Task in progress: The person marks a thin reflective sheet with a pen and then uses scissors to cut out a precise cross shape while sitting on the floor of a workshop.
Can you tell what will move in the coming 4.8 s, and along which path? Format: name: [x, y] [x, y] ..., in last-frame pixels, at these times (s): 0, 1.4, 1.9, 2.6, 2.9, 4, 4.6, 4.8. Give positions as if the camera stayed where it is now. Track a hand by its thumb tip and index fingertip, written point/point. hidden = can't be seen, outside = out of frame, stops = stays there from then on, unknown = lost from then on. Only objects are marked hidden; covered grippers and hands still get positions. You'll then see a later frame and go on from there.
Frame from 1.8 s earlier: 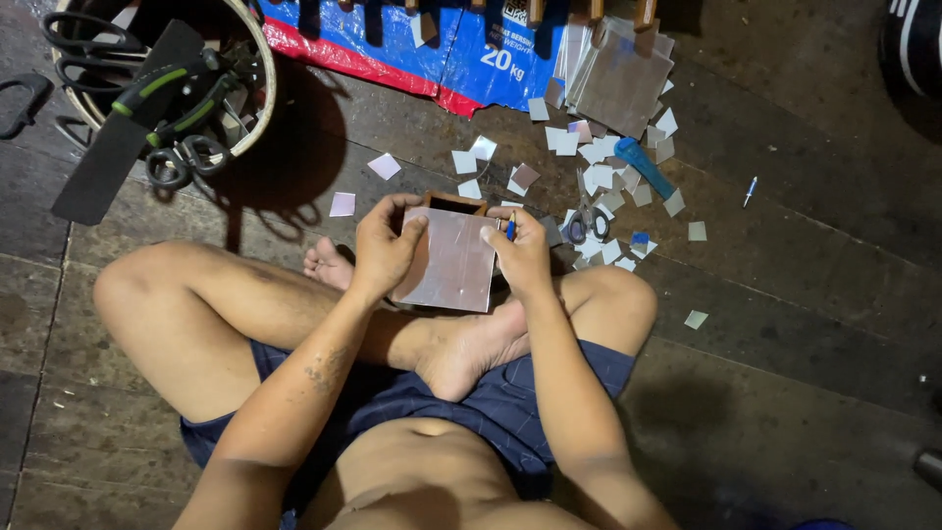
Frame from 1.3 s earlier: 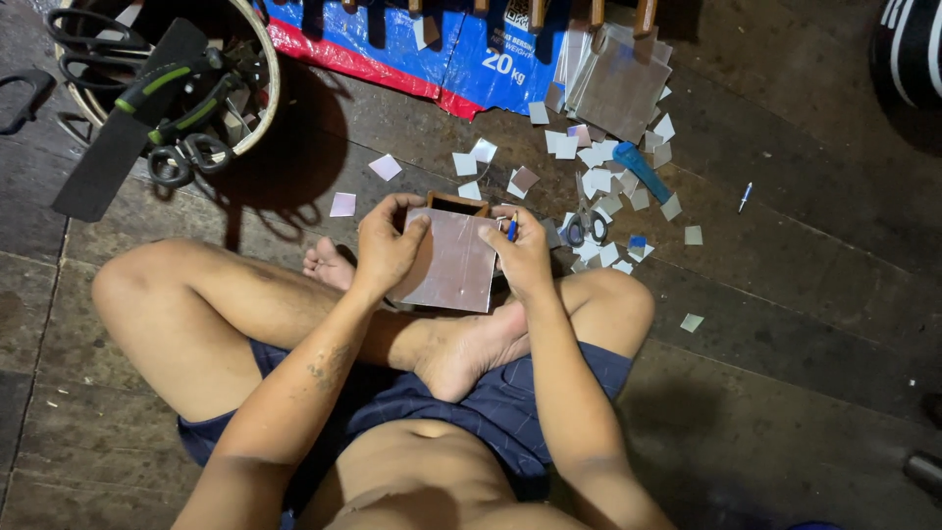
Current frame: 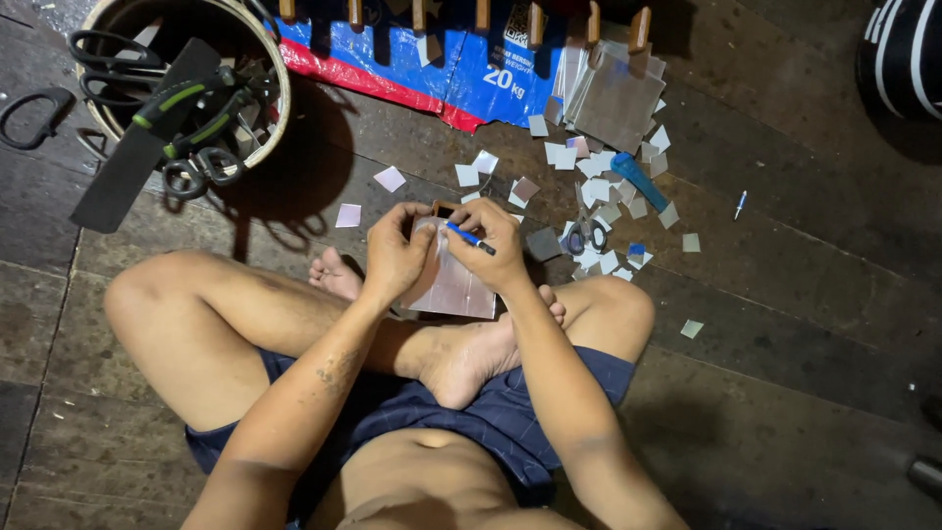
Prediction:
square reflective sheet: [452, 271] [450, 269] [450, 267] [448, 263] [449, 263] [464, 220] [539, 230] [529, 247]
blue and black pen: [469, 238] [469, 231] [513, 243] [514, 242] [514, 240] [526, 235] [603, 282] [597, 290]
wooden box with handle: [447, 213] [447, 213] [447, 213] [447, 213] [447, 213] [447, 213] [463, 234] [454, 256]
right hand: [444, 230]/[462, 232] [444, 226]/[456, 226] [491, 237]/[504, 241] [490, 235]/[503, 236] [490, 234]/[502, 235] [515, 235]/[518, 196] [575, 260]/[589, 230] [571, 257]/[586, 236]

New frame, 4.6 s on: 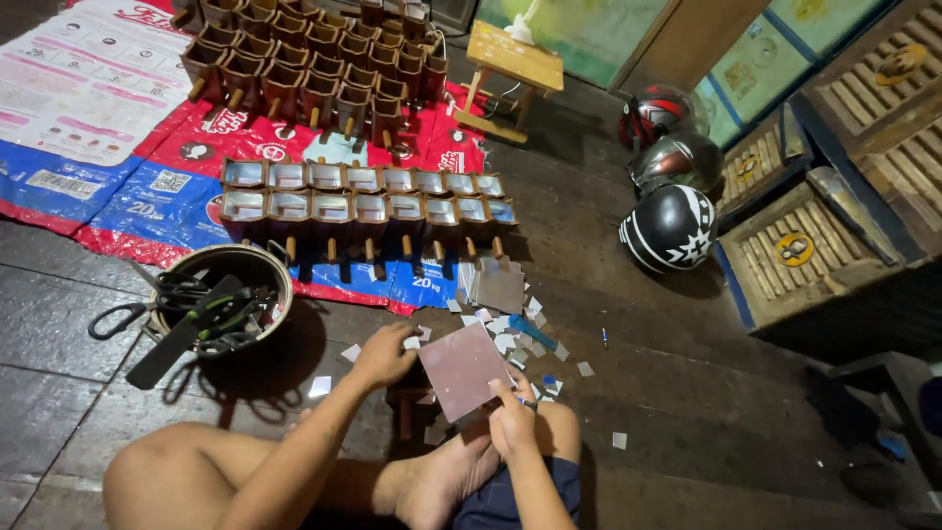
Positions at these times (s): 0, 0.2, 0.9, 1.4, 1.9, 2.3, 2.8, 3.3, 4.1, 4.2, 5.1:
square reflective sheet: [467, 370] [464, 389] [427, 383] [419, 408] stops
blue and black pen: [523, 400] [524, 413] [487, 373] [465, 388] [463, 386] [463, 387] [460, 385] [459, 385] [459, 385] [459, 385] [468, 380]
wooden box with handle: [409, 375] [406, 404] [388, 387] [415, 374] stops
left hand: [411, 354]/[417, 333] [400, 368]/[402, 361] [383, 374]/[379, 367] [392, 384]/[386, 363] [392, 380]/[387, 371] stops
right hand: [497, 386]/[502, 364] [496, 389]/[504, 372] [457, 367]/[456, 351] [442, 387]/[447, 374] [439, 384]/[441, 370] [440, 384]/[441, 372] [438, 382]/[438, 373] [437, 381]/[438, 372] [436, 378]/[437, 372] [435, 378]/[437, 372] [451, 358]/[446, 358]

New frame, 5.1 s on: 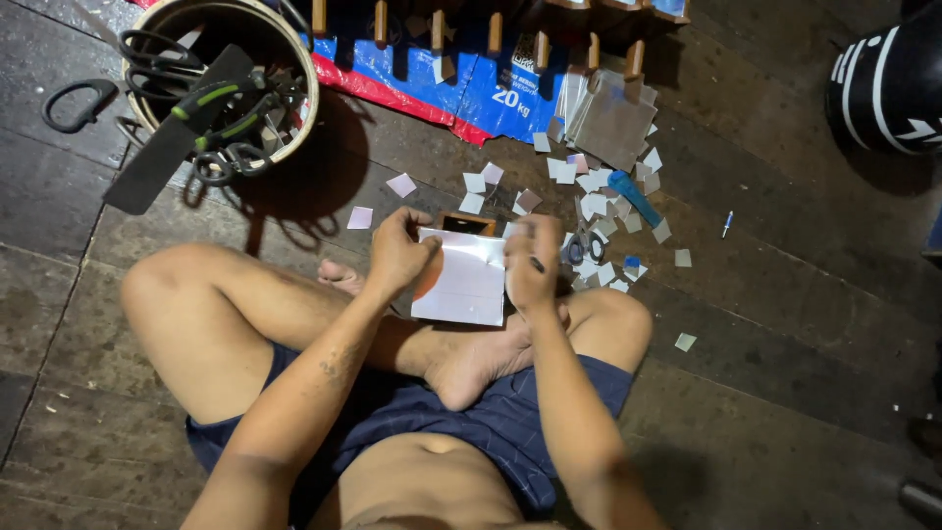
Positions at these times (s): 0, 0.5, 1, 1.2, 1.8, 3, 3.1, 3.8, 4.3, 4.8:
square reflective sheet: [461, 277] [457, 280] [458, 280] [458, 279] [459, 277] [458, 276] [457, 276] [467, 258] [509, 272] [493, 265]
blue and black pen: [533, 262] [471, 242] [471, 242] [472, 242] [492, 242] [515, 247] [514, 248] [572, 290] [595, 319] [578, 285]
left hand: [436, 242]/[429, 224] [437, 241]/[424, 223] [437, 242]/[424, 224] [437, 242]/[423, 225] [434, 241]/[422, 225] [435, 240]/[421, 226] [434, 240]/[421, 227] [437, 227]/[422, 207] [430, 196]/[431, 177] [445, 229]/[432, 220]
right hand: [516, 229]/[510, 226] [449, 243]/[459, 239] [448, 240]/[458, 239] [448, 241]/[458, 239] [466, 239]/[475, 236] [494, 247]/[501, 245] [494, 249]/[501, 246] [542, 264]/[543, 254] [559, 277]/[563, 284] [542, 259]/[546, 262]

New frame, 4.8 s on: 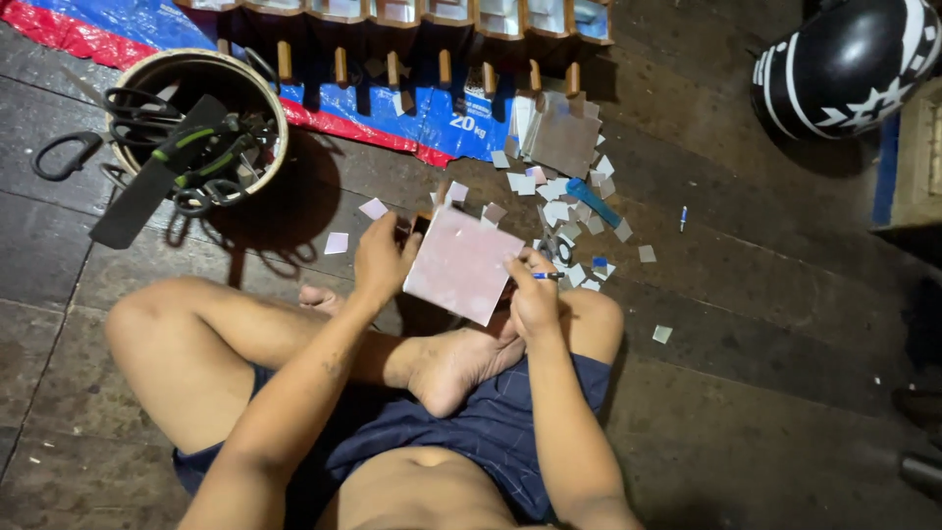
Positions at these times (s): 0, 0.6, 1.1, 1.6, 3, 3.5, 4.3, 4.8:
square reflective sheet: [462, 265] [438, 277] stops
blue and black pen: [542, 275] [498, 261] [499, 261] [497, 261] [501, 258] [501, 257] [501, 259] [449, 244]
right hand: [506, 256]/[510, 258] [470, 262]/[477, 240] [470, 256]/[473, 242] [469, 256]/[471, 244] [468, 251]/[469, 239] [467, 252]/[468, 240] [472, 253]/[477, 240] [433, 244]/[432, 239]

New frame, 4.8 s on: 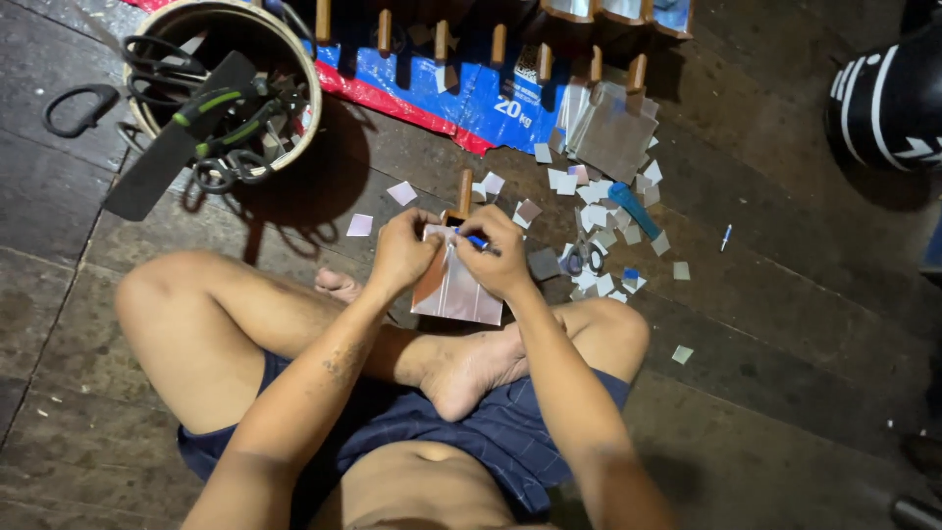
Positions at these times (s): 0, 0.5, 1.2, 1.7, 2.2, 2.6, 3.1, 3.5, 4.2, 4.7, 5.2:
square reflective sheet: [459, 277] [459, 276] [458, 278] [461, 275] [460, 274] [459, 273] [459, 272] [483, 260] [502, 277] [459, 268] [455, 264]
blue and black pen: [478, 243] [479, 242] [479, 242] [518, 253] [524, 256] [523, 252] [528, 249] [551, 311] [579, 302] [531, 263] [525, 262]
left hand: [439, 238]/[438, 225] [441, 238]/[442, 226] [441, 239]/[442, 227] [438, 239]/[439, 228] [440, 237]/[438, 226] [440, 237]/[438, 225] [442, 236]/[438, 225] [443, 231]/[437, 219] [442, 224]/[430, 216] [437, 230]/[433, 209] [411, 210]/[414, 194]
right hand: [461, 241]/[461, 235] [458, 238]/[466, 237] [457, 239]/[463, 238] [491, 245]/[500, 244] [502, 250]/[507, 247] [501, 247]/[507, 247] [499, 243]/[507, 238] [514, 289]/[532, 267] [549, 267]/[550, 262] [495, 248]/[500, 237] [489, 248]/[495, 230]

